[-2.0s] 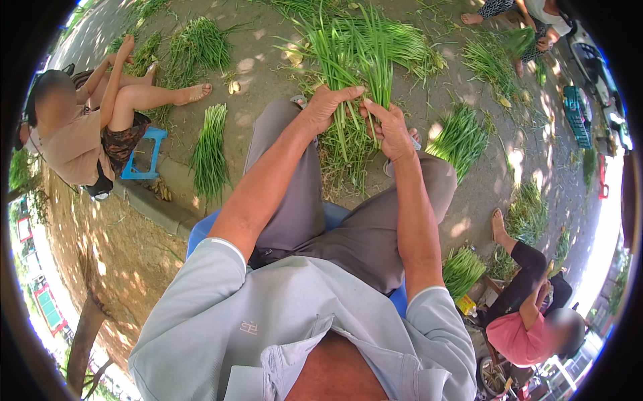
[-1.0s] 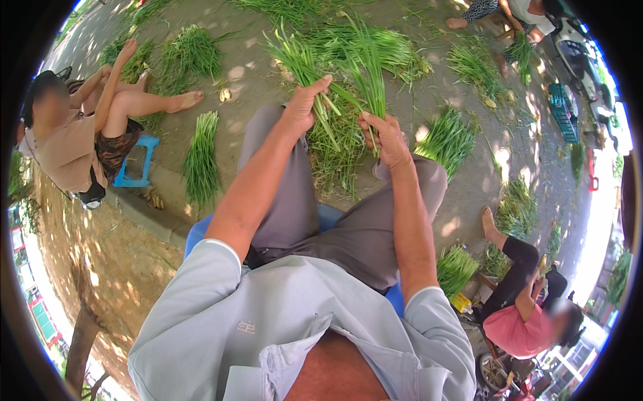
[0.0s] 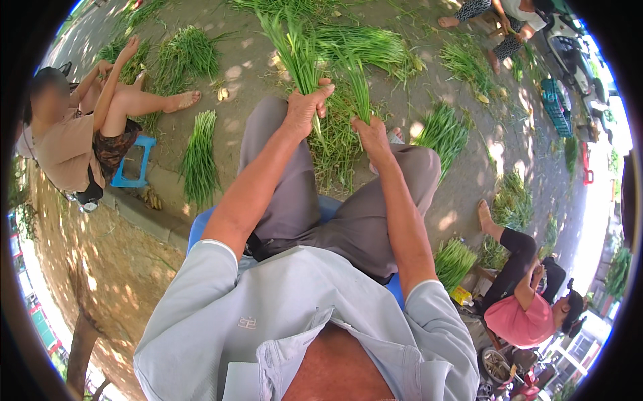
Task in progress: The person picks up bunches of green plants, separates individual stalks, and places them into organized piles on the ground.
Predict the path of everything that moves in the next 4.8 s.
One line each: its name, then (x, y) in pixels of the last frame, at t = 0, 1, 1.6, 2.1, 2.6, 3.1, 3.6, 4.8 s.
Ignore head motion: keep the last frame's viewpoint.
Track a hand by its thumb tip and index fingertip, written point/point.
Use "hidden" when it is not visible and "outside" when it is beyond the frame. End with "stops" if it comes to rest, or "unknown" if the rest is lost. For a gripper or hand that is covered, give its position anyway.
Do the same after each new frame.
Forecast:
bunch of green stalks: (301, 65) (334, 70) (338, 70) (339, 70) (327, 67) (303, 70) (309, 67) (309, 82)
bunch of green stalks: (361, 95) (354, 94) (356, 95) (355, 95) (355, 90) (403, 91) (405, 96) (380, 95)
left hand: (334, 90)/(331, 84) (354, 108)/(350, 103) (353, 109)/(351, 106) (350, 108)/(348, 106) (344, 97)/(341, 100) (329, 88)/(325, 89) (336, 88)/(327, 96) (335, 95)/(334, 102)
right hand: (355, 119)/(357, 129) (351, 121)/(351, 125) (351, 120)/(352, 123) (350, 121)/(351, 124) (354, 120)/(355, 125) (387, 114)/(388, 120) (392, 108)/(388, 111) (357, 95)/(352, 99)

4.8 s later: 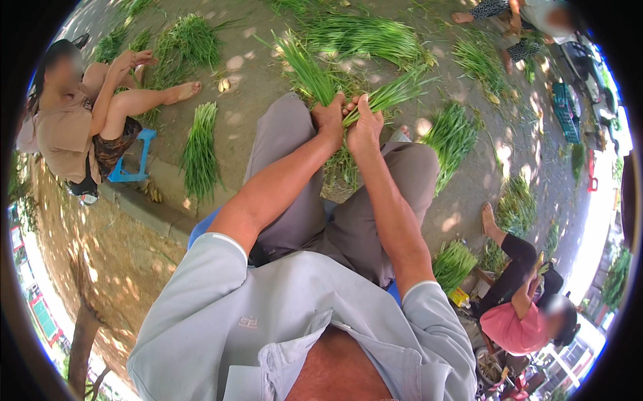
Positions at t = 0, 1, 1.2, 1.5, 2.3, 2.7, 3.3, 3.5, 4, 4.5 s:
bunch of green stalks: (313, 78) (334, 78) (337, 83) (348, 90) (355, 98) (353, 95) (349, 83) (354, 59) (362, 43) (359, 39)
bunch of green stalks: (390, 95) (432, 92) (478, 110) (473, 142) (444, 147) (439, 148) hidden hidden hidden hidden
left hand: (342, 93)/(340, 101) (349, 103)/(346, 107) (350, 108)/(346, 111) (353, 115)/(346, 120) (360, 120)/(352, 128) (360, 115)/(352, 124) (359, 88)/(361, 104) (370, 46)/(369, 66) (386, 42)/(378, 56) (380, 39)/(379, 57)
right hand: (365, 95)/(360, 100) (439, 107)/(418, 108) (478, 128)/(461, 125) (475, 147)/(465, 149) (439, 155)/(434, 159) (417, 172)/(421, 175) (431, 159)/(429, 156) (458, 106)/(454, 105) (372, 67)/(378, 69) (379, 72)/(380, 75)

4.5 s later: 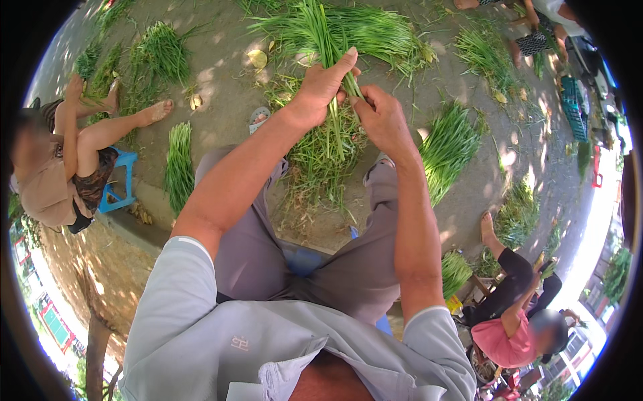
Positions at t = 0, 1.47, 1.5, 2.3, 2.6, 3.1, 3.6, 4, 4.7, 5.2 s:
bunch of green stalks: (327, 55) (315, 45) (317, 45) (308, 39) (306, 40) (301, 41) (290, 42) (300, 42) (324, 39) (338, 40)
left hand: (356, 54)/(355, 76) (340, 35)/(344, 45) (340, 34)/(344, 44) (323, 30)/(336, 39) (319, 31)/(330, 38) (316, 31)/(322, 37) (303, 26)/(309, 34) (319, 32)/(320, 39) (339, 33)/(351, 40) (341, 30)/(362, 42)
right hand: (355, 99)/(357, 101) (334, 89)/(331, 101) (334, 89)/(331, 101) (333, 89)/(341, 77) (335, 91)/(340, 88) (327, 92)/(328, 89) (342, 95)/(341, 94) (322, 93)/(329, 88) (343, 76)/(337, 88) (355, 71)/(340, 79)

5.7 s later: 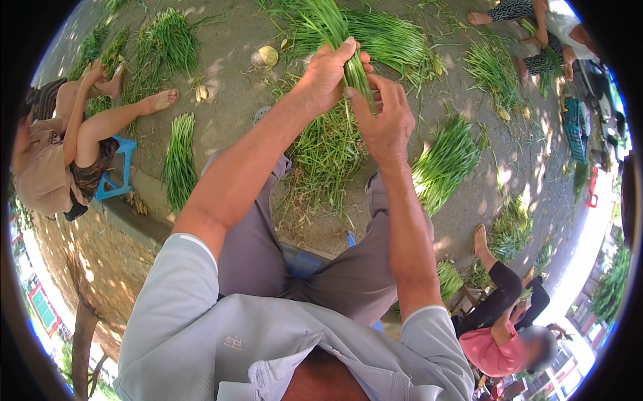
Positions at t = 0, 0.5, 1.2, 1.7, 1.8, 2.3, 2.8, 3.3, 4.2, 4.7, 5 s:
bunch of green stalks: (342, 45) (346, 43) (344, 44) (348, 51) (350, 51) (356, 54) (354, 51) (318, 40) (335, 43) stops
small bunch of green stalks: hidden hidden hidden hidden hidden (364, 84) (364, 75) (419, 59) (417, 51) (371, 55) (375, 55)
left hand: (353, 40)/(360, 46) (357, 42)/(364, 48) (357, 42)/(361, 50) (364, 50)/(365, 62) (368, 52)/(367, 63) (372, 55)/(369, 63) (373, 53)/(368, 62) (336, 26)/(333, 34) (346, 34)/(353, 41) (347, 37)/(354, 42) (352, 40)/(357, 42)
right hand: (354, 92)/(369, 82) (360, 92)/(363, 89) (361, 95)/(368, 91) (369, 90)/(363, 94) (371, 88)/(360, 93) (375, 87)/(356, 92) (371, 89)/(360, 91) (417, 83)/(413, 78) (406, 78)/(401, 79) (355, 87)/(354, 88) (362, 86)/(364, 88)

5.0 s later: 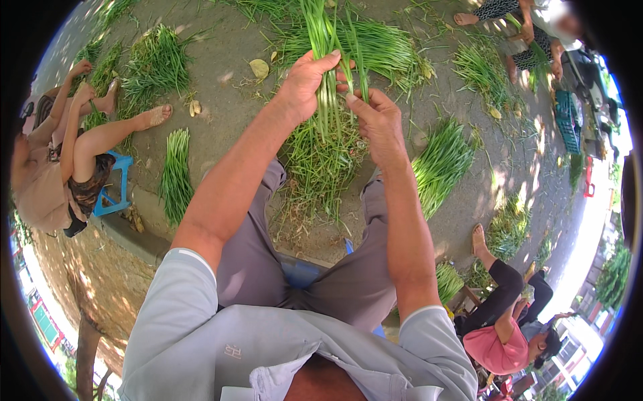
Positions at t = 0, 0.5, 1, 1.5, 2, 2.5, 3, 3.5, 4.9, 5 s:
bunch of green stalks: (323, 55) (334, 55) (337, 58) (333, 60) (328, 60) (333, 61) (335, 60) (333, 61) stops
small bunch of green stalks: (362, 65) (364, 65) (365, 68) (363, 70) (377, 66) (366, 67) (366, 67) (366, 67) (357, 71) (358, 73)
left hand: (339, 52)/(344, 54) (352, 68)/(350, 68) (359, 78)/(352, 76) (355, 75)/(348, 76) (352, 70)/(344, 70) (356, 74)/(347, 74) (358, 77)/(350, 75) (356, 74)/(350, 74) (353, 70)/(346, 72) (354, 70)/(346, 73)
right hand: (350, 97)/(352, 99) (356, 93)/(353, 99) (357, 96)/(354, 102) (357, 96)/(359, 104) (365, 92)/(363, 98) (356, 97)/(354, 98) (357, 98)/(355, 100) (359, 99)/(354, 98) (358, 91)/(344, 95) (359, 90)/(343, 94)

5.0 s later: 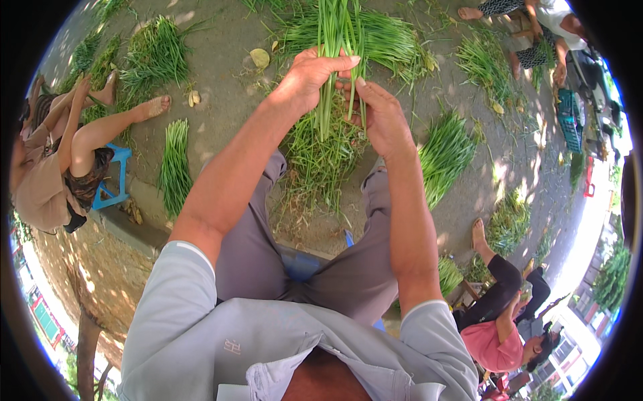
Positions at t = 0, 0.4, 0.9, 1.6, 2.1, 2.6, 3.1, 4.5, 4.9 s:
bunch of green stalks: (333, 52) (337, 54) (359, 83) (359, 81) (357, 79) (363, 78) (352, 76) (328, 52) (329, 60)
small bunch of green stalks: (362, 62) (368, 64) (424, 73) (419, 68) (414, 68) (410, 67) (397, 65) (361, 70) (384, 61)
left hand: (357, 59)/(349, 61) (360, 63)/(351, 61) (378, 99)/(373, 100) (376, 99)/(375, 95) (378, 90)/(376, 89) (386, 94)/(385, 91) (374, 86)/(374, 85) (348, 43)/(351, 54) (356, 52)/(354, 60)
right hand: (362, 80)/(346, 83) (365, 80)/(350, 80) (420, 76)/(411, 71) (412, 75)/(405, 70) (400, 75)/(393, 71) (399, 74)/(389, 73) (382, 77)/(380, 69) (346, 100)/(349, 101) (370, 88)/(368, 90)

